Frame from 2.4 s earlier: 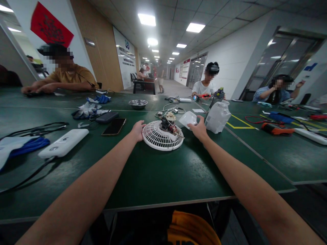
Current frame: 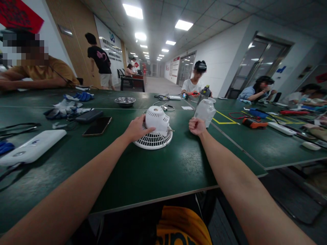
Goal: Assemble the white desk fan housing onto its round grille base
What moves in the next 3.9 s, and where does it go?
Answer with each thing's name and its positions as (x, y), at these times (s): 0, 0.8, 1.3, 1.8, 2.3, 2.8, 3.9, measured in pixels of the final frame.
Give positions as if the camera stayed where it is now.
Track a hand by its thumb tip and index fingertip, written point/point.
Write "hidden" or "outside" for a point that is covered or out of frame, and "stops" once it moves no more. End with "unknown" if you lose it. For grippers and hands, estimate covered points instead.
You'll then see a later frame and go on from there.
left hand: (150, 125)/(146, 118) (151, 126)/(148, 119) (154, 128)/(149, 118) (155, 127)/(150, 119) (156, 132)/(152, 124) (155, 132)/(153, 123) (157, 137)/(155, 110)
right hand: (193, 121)/(198, 122) (195, 113)/(198, 115) (186, 127)/(187, 123) (165, 129)/(169, 115) (164, 132)/(165, 115) (163, 132)/(164, 115) (164, 136)/(162, 114)

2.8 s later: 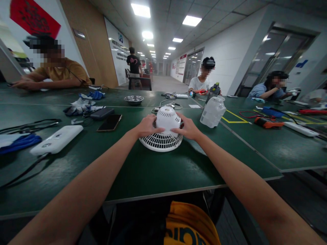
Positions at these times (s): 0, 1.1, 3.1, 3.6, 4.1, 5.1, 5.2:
round white fan grille with motor: (161, 140) (164, 139) (169, 122) (163, 121) stops
small white vented motor cover: (168, 119) (168, 120) hidden (190, 121) (190, 121) hidden hidden
left hand: (164, 130)/(162, 121) (166, 134)/(164, 108) (158, 120)/(156, 120) (153, 121)/(151, 121) stops

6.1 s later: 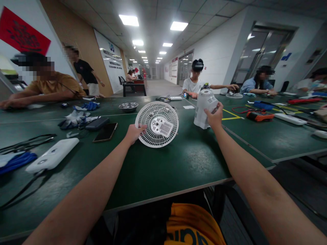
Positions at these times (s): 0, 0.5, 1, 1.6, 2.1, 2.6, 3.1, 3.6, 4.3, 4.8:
round white fan grille with motor: (157, 125) (157, 124) (157, 124) (157, 124) (157, 124) (157, 119) (156, 136) (158, 136) (158, 136) (157, 139)
small white vented motor cover: hidden (186, 107) (183, 118) (183, 120) (183, 119) (183, 119) (183, 119) (180, 120) (174, 115) (161, 118)
left hand: (147, 126)/(146, 125) (147, 126)/(146, 126) (147, 126)/(146, 125) (147, 126)/(146, 125) (148, 126)/(146, 126) (137, 117)/(144, 125) (142, 121)/(146, 127) (145, 124)/(146, 127) (146, 124)/(147, 125) (148, 122)/(149, 115)
right hand: (206, 110)/(217, 102) (187, 114)/(196, 106) (181, 125)/(188, 116) (182, 125)/(187, 117) (172, 120)/(167, 129) unknown

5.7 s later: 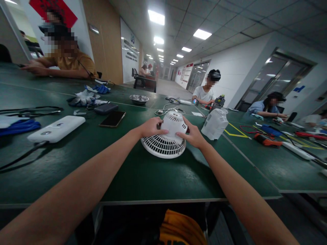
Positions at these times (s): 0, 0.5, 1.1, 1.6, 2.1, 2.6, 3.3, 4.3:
round white fan grille with motor: (163, 144) (164, 145) (169, 144) (169, 143) (168, 144) (171, 140) (178, 121) (175, 130)
small white vented motor cover: (174, 125) (175, 126) (174, 124) (174, 125) (174, 126) (178, 123) (190, 124) (201, 120)
left hand: (168, 132)/(166, 127) (168, 134)/(167, 126) (170, 139)/(171, 110) (170, 138)/(174, 113) (170, 139)/(174, 113) (171, 129)/(170, 113) (162, 118)/(158, 109) (166, 123)/(163, 124)
right hand: (177, 134)/(181, 114) (176, 136)/(180, 114) (178, 137)/(181, 115) (178, 139)/(179, 116) (179, 138)/(180, 117) (181, 133)/(187, 112) (193, 120)/(187, 120) (193, 126)/(199, 118)

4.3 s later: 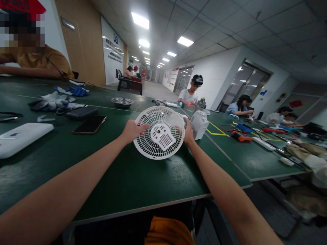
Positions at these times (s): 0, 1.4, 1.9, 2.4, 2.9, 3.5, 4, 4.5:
round white fan grille with motor: (159, 133) (151, 129) stops
small white vented motor cover: (183, 121) (181, 131) (181, 131) hidden hidden (193, 110) (178, 126) (177, 128)
large white plastic fan housing: (199, 125) (201, 114) (187, 117) (202, 123) (202, 123) (203, 126) stops
right hand: (176, 128)/(182, 119) (194, 122)/(205, 121) (182, 124)/(192, 122) (200, 126)/(209, 123) (204, 121)/(214, 117) (193, 121)/(204, 113) (176, 132)/(182, 127) (176, 124)/(177, 127)

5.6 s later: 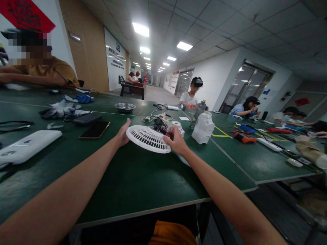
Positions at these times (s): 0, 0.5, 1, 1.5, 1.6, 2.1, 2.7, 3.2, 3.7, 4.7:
round white fan grille with motor: (150, 137) (151, 144) (150, 144) (151, 144) (151, 144) (150, 148) (149, 151) (150, 151) (150, 151) (155, 150)
small white vented motor cover: (177, 128) (177, 128) (175, 129) (170, 124) (165, 124) (157, 129) (158, 130) stops
left hand: (133, 118)/(140, 127) (142, 129)/(141, 133) (143, 129)/(140, 134) unknown

